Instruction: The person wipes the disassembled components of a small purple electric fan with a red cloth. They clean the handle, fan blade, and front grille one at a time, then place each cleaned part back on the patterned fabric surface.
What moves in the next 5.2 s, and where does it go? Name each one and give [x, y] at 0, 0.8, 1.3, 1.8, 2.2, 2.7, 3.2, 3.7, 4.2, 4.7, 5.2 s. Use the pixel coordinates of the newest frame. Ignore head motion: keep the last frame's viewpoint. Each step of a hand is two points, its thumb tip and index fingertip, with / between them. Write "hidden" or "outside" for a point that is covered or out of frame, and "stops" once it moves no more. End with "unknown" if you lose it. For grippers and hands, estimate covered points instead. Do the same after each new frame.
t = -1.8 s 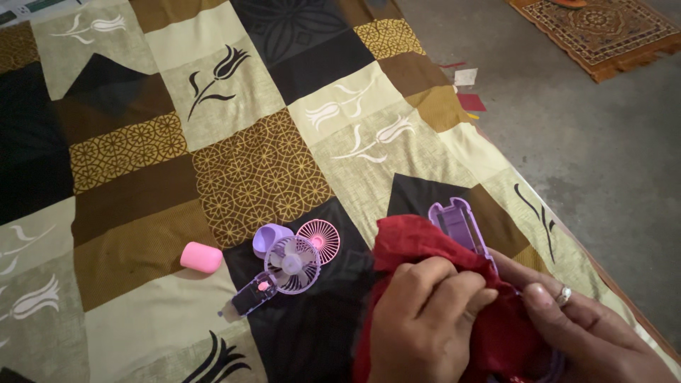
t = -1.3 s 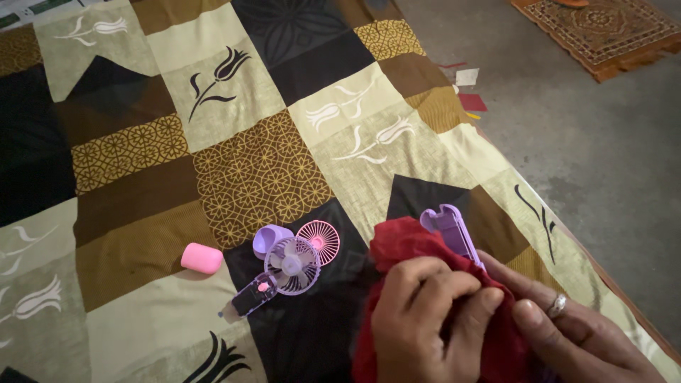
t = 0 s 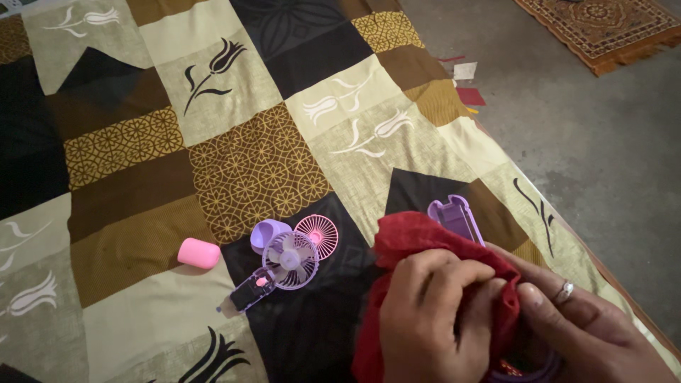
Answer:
red cloth: [436, 255] [429, 294] [470, 300] [480, 293] [487, 299] [438, 287] [478, 325] [476, 335] [491, 331] [513, 332] [450, 302]
purple fan handle shell with ring: [471, 239] [495, 268] [497, 265] [506, 264] [502, 268] [504, 275] [513, 289] [515, 295] [526, 286] [534, 281] [505, 309]
left hand: [498, 282]/[484, 272] [384, 240]/[392, 246] [453, 259]/[444, 259] [483, 273]/[462, 270] [471, 269]/[462, 270] [397, 238]/[410, 244] [472, 268]/[466, 263] [473, 281]/[462, 280] [481, 272]/[471, 273] [517, 297]/[492, 278] [426, 250]/[412, 262]
right hand: [529, 292]/[499, 268] [548, 283]/[510, 251] [554, 281]/[519, 249] [558, 290]/[525, 242] [549, 294]/[521, 242] [560, 282]/[520, 258] [548, 289]/[514, 276] [552, 292]/[527, 280] [563, 288]/[535, 279] [569, 287]/[545, 272] [544, 308]/[521, 298]

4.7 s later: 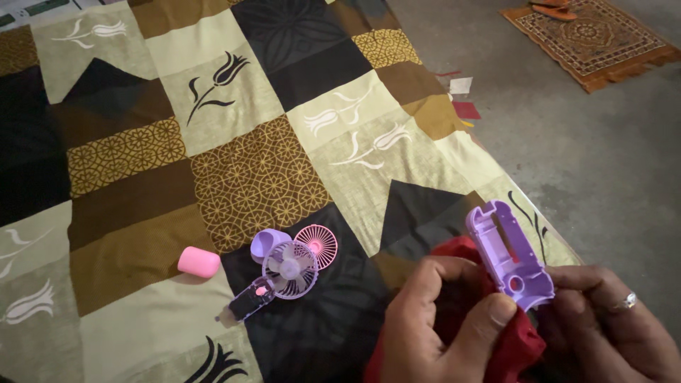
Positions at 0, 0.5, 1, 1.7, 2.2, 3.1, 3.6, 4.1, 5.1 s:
red cloth: [509, 340] [448, 311] [429, 257] [411, 287] [450, 268] [389, 229] [437, 275] [372, 269] [465, 316]
purple fan handle shell with ring: [529, 293] [500, 320] [509, 306] [488, 319] [492, 307] [490, 318] [476, 324] [526, 326] [512, 337]
left hand: [512, 306]/[488, 288] [425, 260]/[411, 272] [474, 289]/[441, 289] [361, 265]/[379, 253] [469, 285]/[435, 235] [458, 294]/[450, 270] [426, 261]/[417, 249] [498, 304]/[491, 280] [462, 297]/[462, 283]
right hand: [563, 298]/[539, 284] [539, 319]/[516, 309] [544, 314]/[523, 305] [527, 314]/[507, 311] [527, 316]/[512, 310] [521, 322]/[513, 309] [519, 336]/[508, 324] [533, 333]/[561, 304] [512, 343]/[532, 318]

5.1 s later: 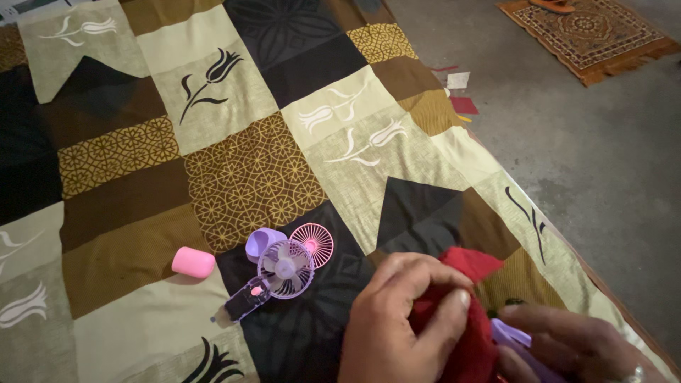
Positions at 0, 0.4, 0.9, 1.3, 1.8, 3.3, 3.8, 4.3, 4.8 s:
red cloth: [463, 319] [402, 300] [434, 313] [435, 315] [440, 295] [362, 283] [431, 255] [387, 270] [336, 277]
purple fan handle shell with ring: [511, 338] [496, 324] [508, 331] [497, 332] [484, 308] [508, 281] [472, 305] [537, 294] [464, 311]
left hand: [460, 300]/[459, 286] [372, 252]/[370, 240] [467, 297]/[458, 280] [467, 339]/[458, 293] [443, 314]/[429, 300] [512, 299]/[489, 262] [448, 270]/[422, 223] [527, 320]/[501, 260] [438, 279]/[421, 261]
right hand: [511, 344]/[531, 319] [518, 337]/[525, 309] [521, 366]/[522, 328] [558, 333]/[547, 348] [534, 355]/[524, 294] [489, 341]/[482, 305] [486, 343]/[469, 319] [495, 349]/[484, 294] [473, 367]/[457, 301]

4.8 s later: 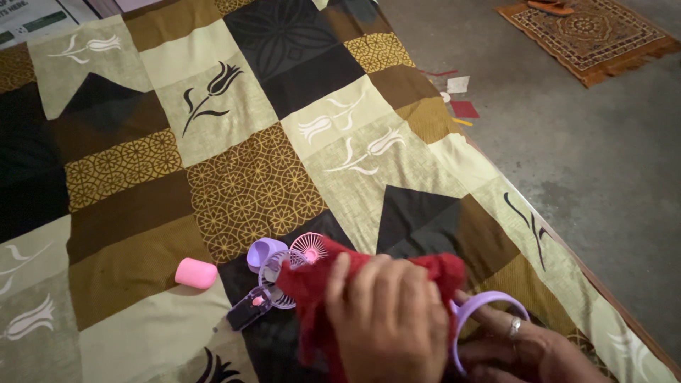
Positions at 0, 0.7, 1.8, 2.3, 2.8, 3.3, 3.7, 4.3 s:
red cloth: [330, 287] [324, 299] [314, 306] [400, 316] [339, 307] [334, 307] [368, 323] [344, 304]
purple fan handle shell with ring: [463, 317] [484, 308] [473, 309] [433, 321] [441, 321] [486, 301] [467, 321] [490, 303]
left hand: [431, 286]/[414, 269] [463, 293]/[441, 263] [440, 286]/[414, 287] [381, 275]/[372, 296] [265, 261]/[303, 251] [470, 289]/[448, 273] [308, 243]/[314, 250] [484, 282]/[457, 272]
right hand: [473, 374]/[456, 307] [481, 359]/[458, 293] [496, 313]/[455, 306] [477, 324]/[433, 301] [498, 316]/[464, 297] [486, 328]/[451, 298] [501, 334]/[469, 300] [495, 309]/[455, 299]

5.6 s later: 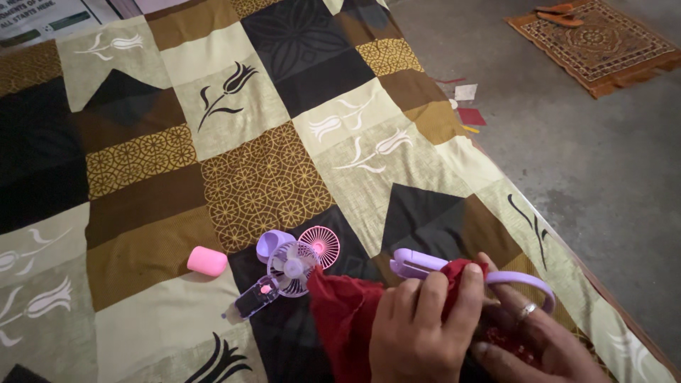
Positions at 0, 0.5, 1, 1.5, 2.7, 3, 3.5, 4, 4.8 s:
red cloth: [356, 314] [353, 316] [345, 324] [355, 326] [351, 331] [342, 321] [303, 312] [354, 305] [342, 298]
purple fan handle shell with ring: [484, 277] [479, 266] [482, 258] [487, 276] [479, 264] [480, 262] [467, 271] [474, 263] [472, 273]
left hand: [482, 292]/[471, 266] [466, 294]/[471, 273] [457, 295]/[462, 277] [473, 295]/[469, 277] [469, 298]/[467, 279] [457, 294]/[456, 275] [397, 256]/[391, 239] [468, 286]/[472, 267] [454, 271]/[446, 257]
right hand: [482, 353]/[479, 280] [494, 337]/[492, 268] [494, 335]/[504, 255] [483, 356]/[479, 288] [500, 347]/[499, 266] [499, 346]/[499, 267] [497, 352]/[493, 268] [491, 350]/[486, 263] [487, 355]/[477, 274]

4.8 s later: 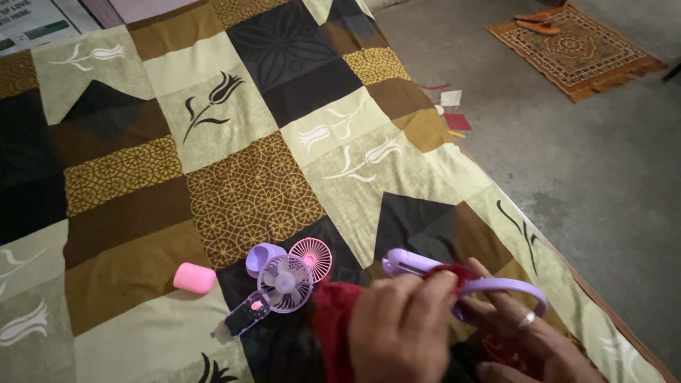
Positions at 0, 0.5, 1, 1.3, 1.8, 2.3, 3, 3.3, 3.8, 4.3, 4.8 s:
red cloth: [338, 319] [354, 324] [320, 324] [337, 332] [305, 336] [333, 337] [337, 333] [344, 335] [348, 336] [360, 333] [406, 332]
purple fan handle shell with ring: [468, 283] [487, 279] [460, 283] [480, 282] [470, 280] [472, 283] [482, 282] [489, 283] [491, 282] [474, 261] [439, 265]
left hand: [453, 287]/[445, 273] [468, 291]/[471, 274] [432, 278]/[423, 261] [459, 296]/[456, 273] [398, 275]/[387, 254] [453, 297]/[445, 269] [452, 298]/[450, 267] [461, 303]/[453, 273] [470, 299]/[471, 282] [475, 312]/[477, 282] [414, 323]/[400, 298]
right hand: [488, 368]/[474, 284] [488, 369]/[473, 280] [483, 370]/[476, 278] [490, 362]/[485, 277] [489, 360]/[490, 279] [480, 342]/[479, 255] [504, 345]/[502, 271] [514, 334]/[507, 268] [532, 297]/[510, 272] [547, 263]/[506, 239] [516, 240]/[459, 246]

